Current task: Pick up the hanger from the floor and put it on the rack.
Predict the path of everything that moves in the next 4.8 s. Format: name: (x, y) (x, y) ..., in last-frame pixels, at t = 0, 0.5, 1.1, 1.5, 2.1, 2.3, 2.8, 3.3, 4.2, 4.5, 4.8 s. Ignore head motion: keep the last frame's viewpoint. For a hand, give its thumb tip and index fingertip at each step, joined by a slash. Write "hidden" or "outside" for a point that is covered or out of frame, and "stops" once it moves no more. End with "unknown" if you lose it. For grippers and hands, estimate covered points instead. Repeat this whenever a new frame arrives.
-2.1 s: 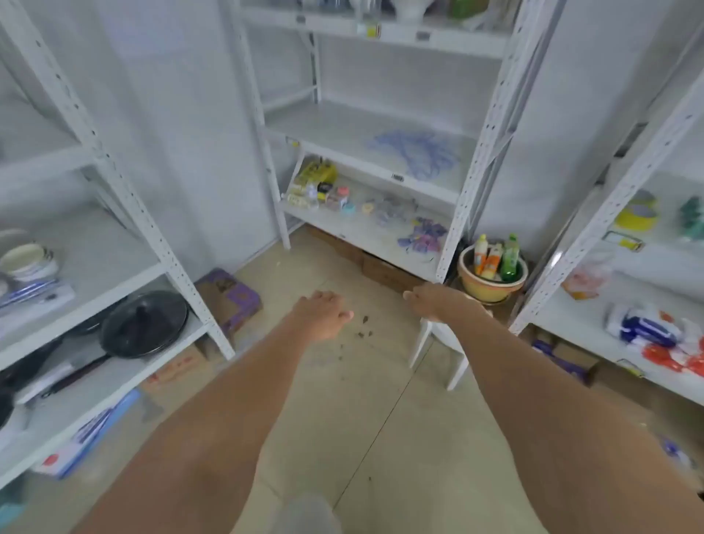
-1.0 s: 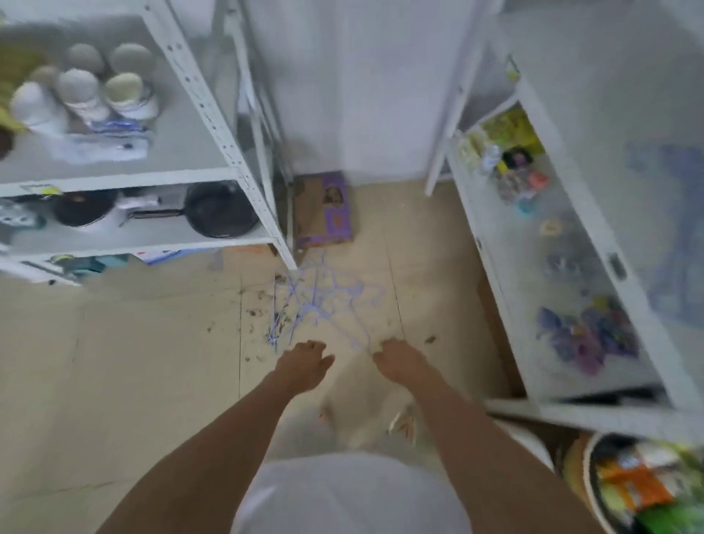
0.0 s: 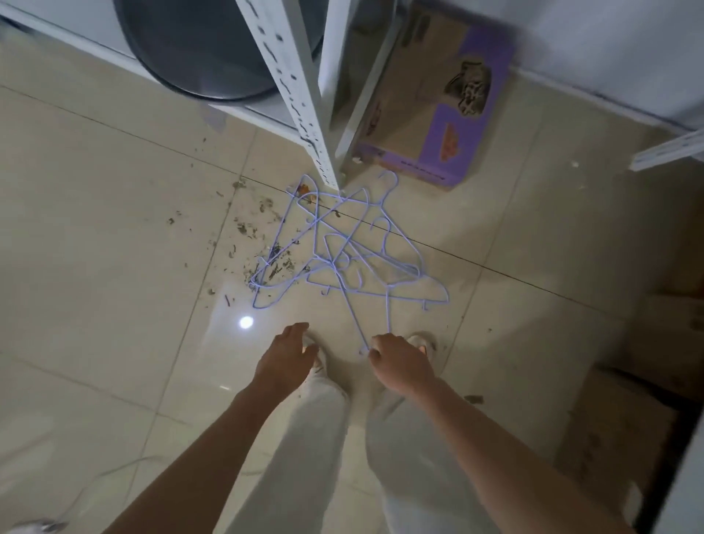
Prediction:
light blue wire hanger: (312, 244) (312, 244) (308, 250) (304, 284) (349, 335) (387, 412) hidden hidden hidden hidden hidden
light blue wire hanger: (361, 292) (361, 292) (355, 302) (383, 310) (440, 325) (478, 388) hidden hidden hidden hidden hidden
left hand: (312, 344)/(306, 325) (321, 280)/(317, 265) (316, 278)/(314, 275) (309, 294)/(307, 308) (335, 375)/(354, 395) (361, 410)/(392, 432) unknown
right hand: (377, 348)/(379, 356) (383, 281)/(382, 274) (359, 275)/(363, 287) (389, 301)/(382, 311) (425, 352)/(415, 355) (494, 395)/(461, 399) unknown

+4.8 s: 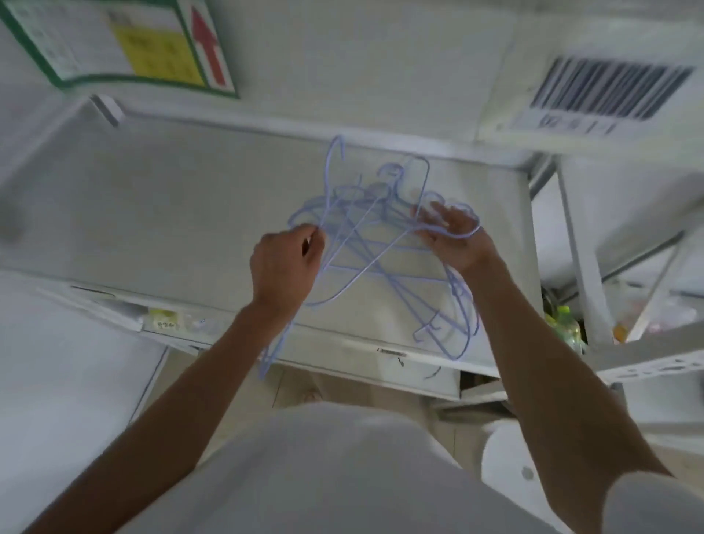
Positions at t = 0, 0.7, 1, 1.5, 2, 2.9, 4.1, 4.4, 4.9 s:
light blue wire hanger: (310, 255) (353, 227) (341, 237) hidden hidden hidden hidden hidden hidden
light blue wire hanger: (380, 231) (422, 233) (407, 227) hidden hidden hidden hidden hidden hidden
left hand: (316, 227)/(307, 248) (385, 278)/(383, 261) (350, 332)/(333, 297) outside outside outside outside outside outside
right hand: (446, 209)/(437, 205) (445, 267)/(463, 245) (373, 297)/(374, 259) outside/(261, 507) outside outside outside outside outside

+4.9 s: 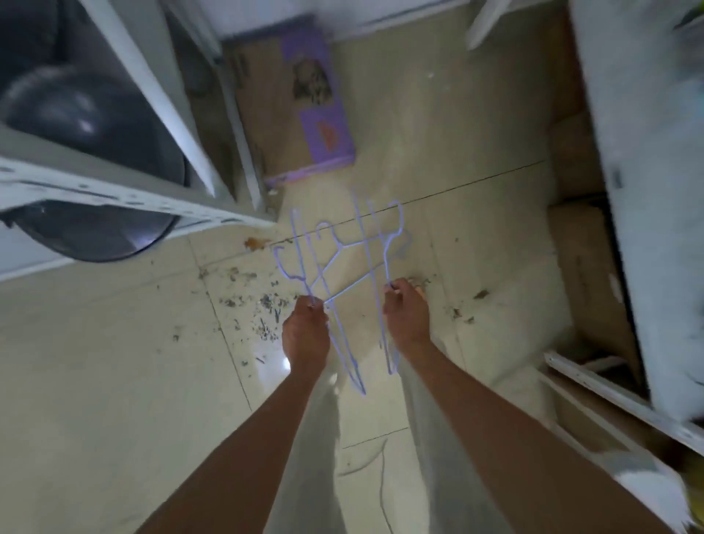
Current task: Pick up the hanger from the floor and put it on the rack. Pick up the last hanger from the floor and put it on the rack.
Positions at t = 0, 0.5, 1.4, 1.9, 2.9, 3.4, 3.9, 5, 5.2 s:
light blue wire hanger: (322, 308) (465, 404) hidden outside outside stops
light blue wire hanger: (380, 286) outside outside outside outside stops
left hand: (315, 301)/(322, 308) (518, 361)/(565, 350) unknown
right hand: (389, 289)/(385, 293) outside unknown

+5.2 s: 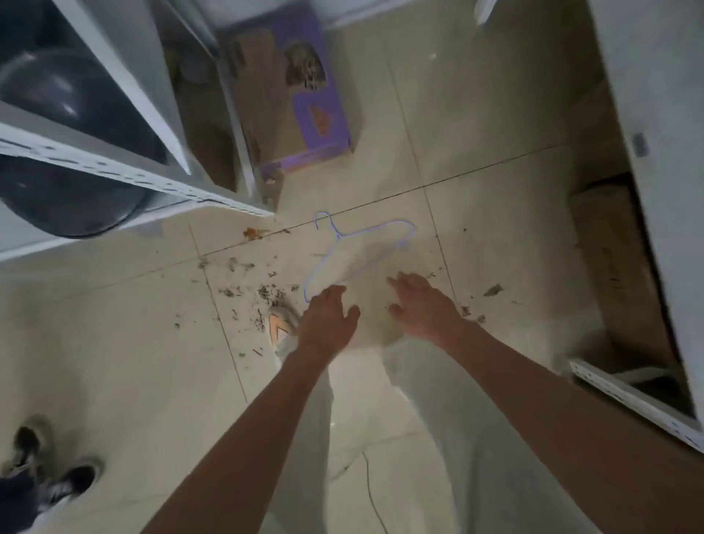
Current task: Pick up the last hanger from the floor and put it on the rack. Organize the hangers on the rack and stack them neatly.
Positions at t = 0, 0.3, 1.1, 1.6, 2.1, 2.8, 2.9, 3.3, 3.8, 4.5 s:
light blue wire hanger: (352, 253) (352, 253) (361, 294) (433, 260) hidden hidden hidden hidden hidden hidden
left hand: (353, 309)/(342, 289) (335, 283)/(328, 271) (346, 304)/(329, 310) (369, 274)/(330, 314) unknown
right hand: (394, 305)/(391, 276) (370, 277)/(365, 258) (368, 292)/(357, 302) (484, 236)/(462, 232) unknown

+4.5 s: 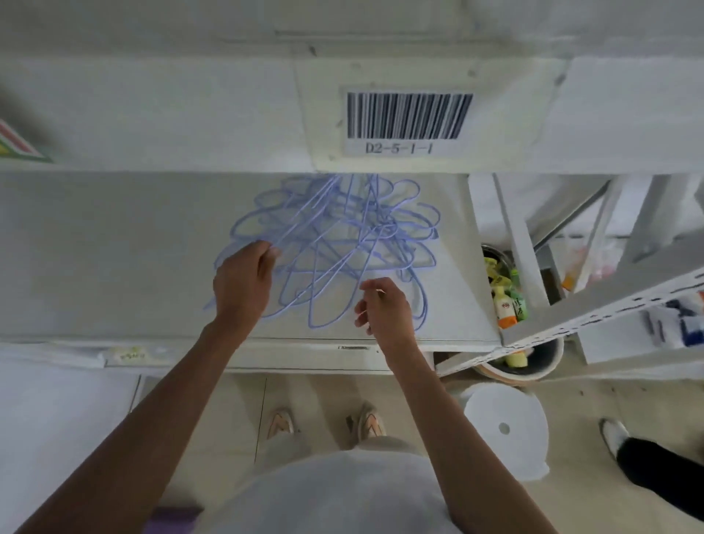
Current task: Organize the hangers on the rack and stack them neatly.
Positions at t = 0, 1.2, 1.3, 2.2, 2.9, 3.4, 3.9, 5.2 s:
light blue wire hanger: (354, 248) (406, 223) (415, 212) (416, 228) (435, 220) (427, 252) (308, 350) (140, 506)
light blue wire hanger: (280, 242) (300, 284) (306, 281) (338, 281) (317, 306) (329, 296) (289, 345) (108, 523)
left hand: (267, 248)/(270, 257) (273, 297)/(288, 293) (281, 295)/(295, 290) (326, 278)/(333, 282) (315, 294)/(320, 300) (318, 273)/(316, 312) (291, 309)/(302, 348) (67, 503)/outside
right hand: (374, 294)/(362, 290) (428, 243)/(408, 243) (446, 237)/(425, 235) (453, 260)/(438, 261) (463, 247)/(449, 249) (419, 286)/(419, 304) (329, 378)/(337, 401) (165, 363)/(157, 331)

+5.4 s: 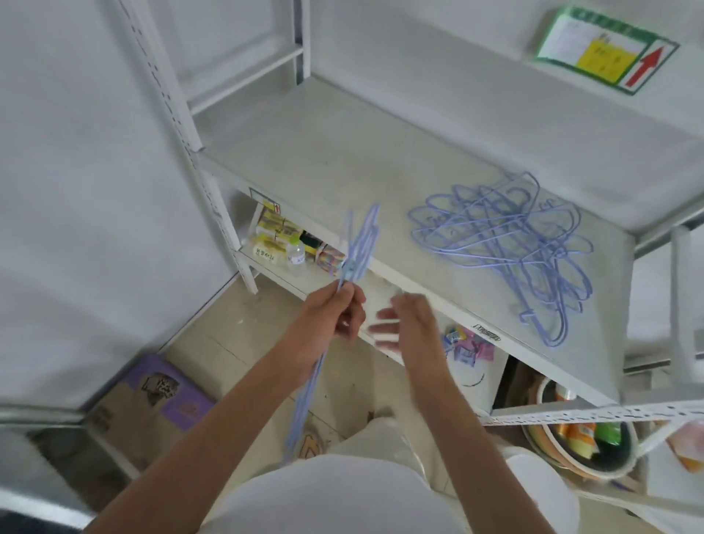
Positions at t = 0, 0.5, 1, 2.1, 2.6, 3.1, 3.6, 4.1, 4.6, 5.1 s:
light blue wire hanger: (500, 231) (500, 231) (500, 231) (500, 231) (500, 231) (500, 231) (479, 241) (477, 221) (480, 289) (356, 310)
light blue wire hanger: (333, 325) (351, 297) (375, 298) (411, 347) (437, 337) (427, 297) (446, 272) (423, 251) (300, 282) (333, 331)
light blue wire hanger: (330, 319) (343, 291) (366, 299) (403, 345) (429, 334) (422, 292) (442, 268) (417, 248) (292, 278) (326, 328)
left hand: (348, 283)/(361, 304) (302, 250)/(316, 271) (355, 265)/(346, 298) (417, 356)/(415, 363) (452, 319)/(462, 298) (443, 279)/(460, 266) (455, 242)/(459, 251) (444, 207)/(441, 225) (340, 193)/(353, 213) (370, 274)/(379, 290)
right hand: (397, 298)/(388, 304) (377, 302)/(402, 341) (462, 269)/(485, 276) (396, 298)/(380, 304) (515, 312)/(489, 321) (533, 328)/(513, 332) (545, 237)/(542, 235) (540, 209)/(546, 222) (579, 192)/(561, 207) (414, 200)/(394, 197)

